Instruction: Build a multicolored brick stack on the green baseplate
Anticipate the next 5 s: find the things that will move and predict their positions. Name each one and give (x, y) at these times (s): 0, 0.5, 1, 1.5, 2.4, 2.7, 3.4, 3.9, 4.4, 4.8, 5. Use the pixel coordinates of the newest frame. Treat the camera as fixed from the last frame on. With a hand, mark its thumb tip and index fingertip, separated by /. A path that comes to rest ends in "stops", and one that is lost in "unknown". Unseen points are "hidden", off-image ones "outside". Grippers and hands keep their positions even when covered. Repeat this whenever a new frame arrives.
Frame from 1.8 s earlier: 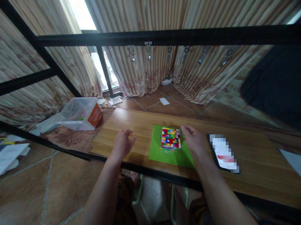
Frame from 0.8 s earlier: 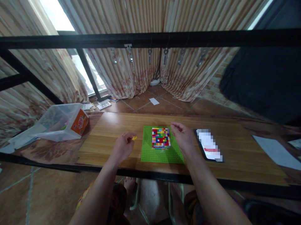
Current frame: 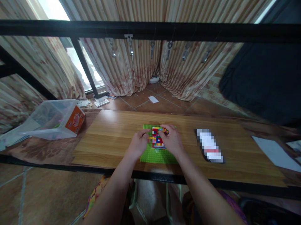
small yellow brick: (150, 138) (153, 140) (153, 139) (153, 139) (153, 132) (155, 132) (158, 131) stops
left hand: (146, 135)/(151, 131) (150, 138)/(156, 132) (151, 139)/(157, 132) (151, 139)/(157, 132) (150, 135)/(152, 130) (151, 134)/(155, 133) (156, 131)/(158, 130) (155, 132)/(157, 131) (155, 133)/(156, 131) (154, 133)/(154, 129) (154, 133)/(154, 129)
right hand: (160, 131)/(159, 127) (161, 131)/(159, 127) (160, 131)/(158, 127) (159, 130)/(154, 128) (172, 125)/(168, 123) (169, 128)/(166, 126) (169, 128)/(166, 127) (167, 129)/(164, 128) (167, 130)/(165, 128) (165, 129)/(165, 125) (163, 129)/(166, 123)

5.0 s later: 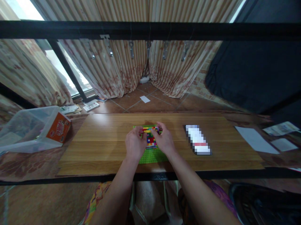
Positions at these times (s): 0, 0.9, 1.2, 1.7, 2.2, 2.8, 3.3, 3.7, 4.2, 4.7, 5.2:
left hand: (144, 134)/(144, 129) (140, 132)/(142, 128) (139, 132)/(140, 127) (142, 135)/(144, 133) (142, 135)/(143, 132) (141, 133)/(144, 133) (141, 133)/(144, 136) (141, 134)/(144, 134) (142, 129)/(145, 132) stops
right hand: (153, 129)/(155, 123) (151, 129)/(155, 124) (153, 127)/(156, 123) (152, 130)/(150, 128) (151, 132)/(148, 132) (149, 131)/(147, 131) (149, 131)/(148, 132) (149, 131)/(148, 130) (158, 125)/(157, 125) (154, 127)/(154, 126) (153, 128)/(153, 127)

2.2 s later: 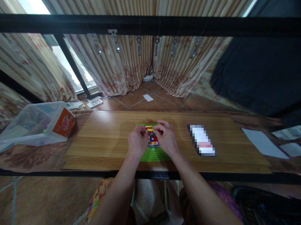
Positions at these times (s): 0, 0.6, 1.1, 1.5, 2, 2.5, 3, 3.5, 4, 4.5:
left hand: (145, 133)/(147, 130) (145, 131)/(148, 132) (145, 131)/(148, 134) (145, 132)/(147, 132) (145, 127)/(148, 131) (147, 127)/(147, 129) (147, 126)/(147, 129) (151, 126)/(150, 129) (152, 126)/(151, 129) (147, 125)/(151, 129)
right hand: (154, 130)/(152, 130) (153, 130)/(151, 130) (153, 130)/(151, 130) (153, 129)/(152, 129) (162, 124)/(160, 124) (158, 126)/(157, 125) (157, 126)/(157, 126) (156, 125)/(156, 125) (155, 126)/(156, 126) (160, 124)/(157, 127)

